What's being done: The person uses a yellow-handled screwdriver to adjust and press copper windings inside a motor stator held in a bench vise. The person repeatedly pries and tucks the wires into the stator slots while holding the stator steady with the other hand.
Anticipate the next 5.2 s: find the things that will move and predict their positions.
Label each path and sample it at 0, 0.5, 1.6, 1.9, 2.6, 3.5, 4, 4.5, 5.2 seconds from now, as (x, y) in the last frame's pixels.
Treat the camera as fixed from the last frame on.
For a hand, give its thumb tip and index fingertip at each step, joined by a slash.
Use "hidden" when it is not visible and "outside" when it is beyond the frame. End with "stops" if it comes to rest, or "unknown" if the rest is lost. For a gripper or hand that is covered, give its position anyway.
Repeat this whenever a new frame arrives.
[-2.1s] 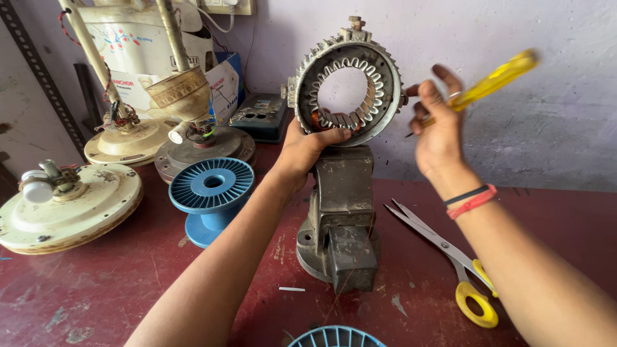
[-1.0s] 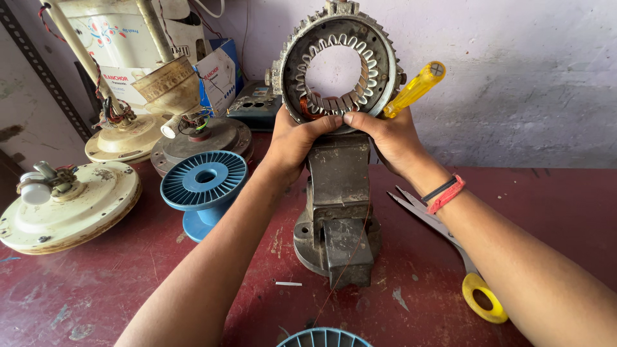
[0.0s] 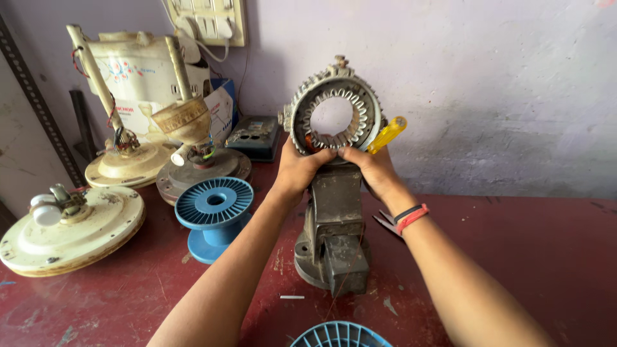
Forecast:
yellow-handled screwdriver: (379, 143) (366, 130) (381, 81) (381, 82) (380, 82) (387, 117) (398, 67) (360, 78) (374, 144)
left hand: (332, 152)/(322, 132) (328, 152)/(321, 137) (320, 157)/(316, 139) (323, 158)/(317, 141) (323, 159)/(318, 143) (326, 149)/(318, 140) (329, 152)/(319, 141) stops
right hand: (344, 151)/(346, 130) (345, 145)/(349, 139) (349, 103)/(360, 101) (347, 100)/(361, 103) (346, 96)/(366, 103) (357, 126)/(359, 129) (368, 89)/(368, 95) (339, 100)/(348, 102) (351, 145)/(350, 148)

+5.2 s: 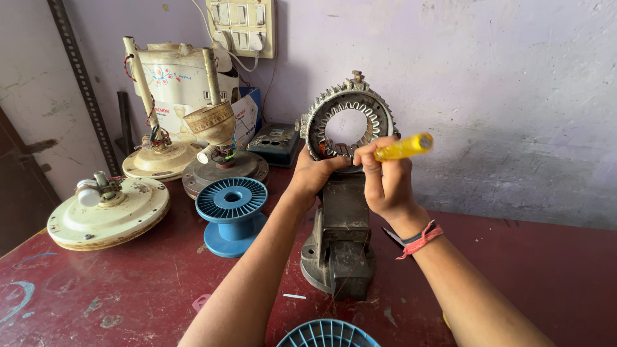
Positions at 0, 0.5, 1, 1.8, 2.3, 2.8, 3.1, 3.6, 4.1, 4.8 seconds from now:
yellow-handled screwdriver: (388, 152) (409, 110) (387, 108) (415, 114) (409, 112) (397, 112) (389, 107) (402, 173) (421, 145) (402, 146)
right hand: (366, 151)/(365, 154) (385, 120)/(381, 119) (366, 125)/(367, 125) (386, 123)/(383, 124) (385, 122)/(382, 122) (373, 124)/(370, 125) (364, 127)/(366, 125) (372, 164)/(372, 159) (378, 137)/(397, 135) (358, 156)/(357, 146)

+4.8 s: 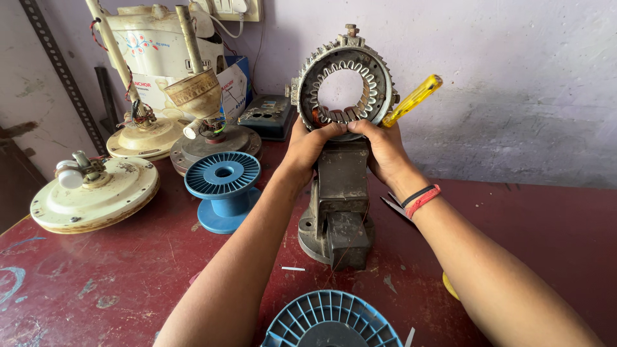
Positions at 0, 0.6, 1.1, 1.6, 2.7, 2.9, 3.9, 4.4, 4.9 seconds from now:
yellow-handled screwdriver: (400, 111) (399, 110) (417, 108) (411, 117) (426, 105) (424, 100) hidden hidden hidden
dark metal bench vise: (340, 203) (340, 203) (340, 203) (337, 202) (325, 195) (320, 190) (323, 192) stops
left hand: (342, 128)/(330, 110) (342, 130)/(333, 113) (316, 106)/(309, 102) (354, 176)/(320, 170) (356, 191)/(308, 126) (347, 181)/(303, 119) (337, 188)/(314, 132) (340, 188)/(316, 137) (338, 190)/(310, 136)
right hand: (354, 124)/(352, 113) (352, 126)/(355, 112) (401, 93)/(382, 117) (387, 116)/(370, 114) (401, 121)/(379, 134) (400, 130)/(390, 139) (418, 181)/(372, 199) (393, 181)/(359, 199) (387, 172)/(369, 191)

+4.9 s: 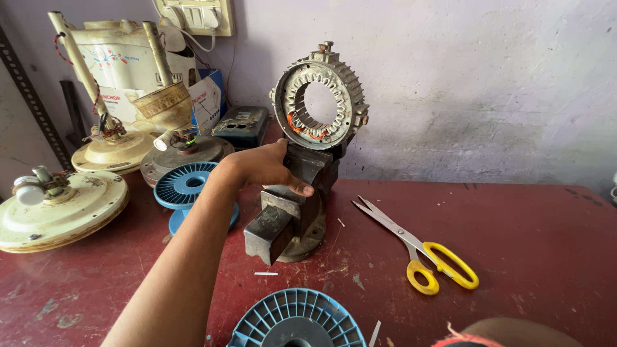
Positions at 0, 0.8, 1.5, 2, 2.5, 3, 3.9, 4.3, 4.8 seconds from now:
yellow-handled screwdriver: hidden (462, 58) (383, 123) (386, 111) (383, 107) (388, 102) (379, 123) (377, 138) (317, 174)
grey ring-shaped motor stator: (320, 102) (322, 102) (322, 103) (327, 103) (332, 107) (335, 106) (324, 106) (319, 107) (306, 115)
dark metal bench vise: (295, 203) (298, 203) (298, 206) (298, 202) (301, 196) (305, 197) (302, 195) (303, 192) (305, 203)
left hand: (309, 197)/(283, 146) (322, 200)/(279, 138) (317, 204)/(283, 151) (310, 205)/(287, 155) (307, 204)/(299, 151) (298, 197)/(307, 134) (292, 195)/(304, 138) (282, 187)/(299, 132) (276, 169)/(277, 159)
right hand: (335, 178)/(321, 196) (417, 81)/(411, 84) (357, 131)/(344, 130) (373, 125)/(363, 132) (378, 120)/(369, 130) (377, 122)/(368, 126) (366, 159)/(366, 144) (379, 182)/(374, 168) (321, 215)/(323, 194)

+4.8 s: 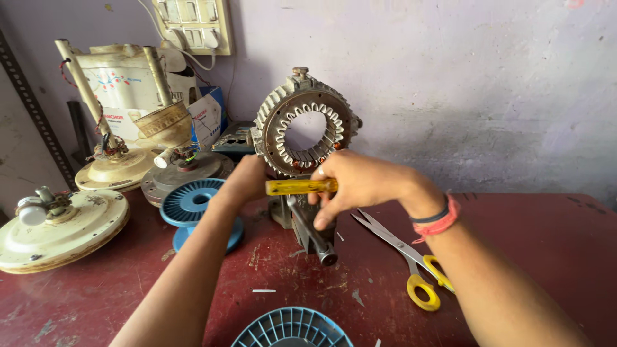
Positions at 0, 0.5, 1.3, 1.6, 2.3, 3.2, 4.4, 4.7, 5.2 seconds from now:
yellow-handled screwdriver: (316, 186) (368, 130) (334, 152) (367, 82) (388, 78) (357, 99) (386, 116) (408, 107) (387, 117)
left hand: (278, 181)/(279, 171) (293, 175)/(294, 164) (279, 195)/(289, 160) (292, 162)/(293, 129) (307, 169)/(300, 145) (303, 174)/(303, 155) (302, 172)/(302, 157) (302, 170)/(307, 157) (297, 170)/(297, 149)
right hand: (321, 227)/(323, 205) (363, 152)/(367, 144) (333, 174)/(359, 181) (338, 97)/(335, 118) (362, 71)/(355, 99) (324, 103)/(327, 118) (361, 107)/(354, 127) (382, 89)/(372, 116) (360, 103)/(357, 127)

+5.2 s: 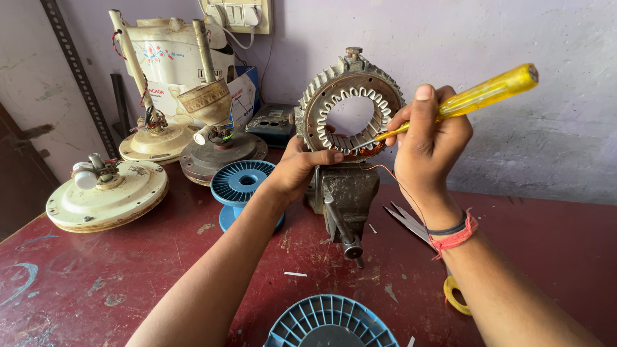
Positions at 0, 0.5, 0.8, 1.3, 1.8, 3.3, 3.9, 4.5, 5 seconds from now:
yellow-handled screwdriver: (451, 107) (441, 145) (438, 159) (410, 195) (388, 213) (408, 191) (369, 231) (363, 237) (349, 225)
right hand: (424, 90)/(413, 116) (413, 122)/(401, 145) (412, 130)/(403, 151) (383, 159)/(377, 167) (367, 171)/(364, 177) (370, 158)/(375, 179) (335, 196)/(351, 203) (335, 199)/(351, 208) (319, 189)/(336, 197)

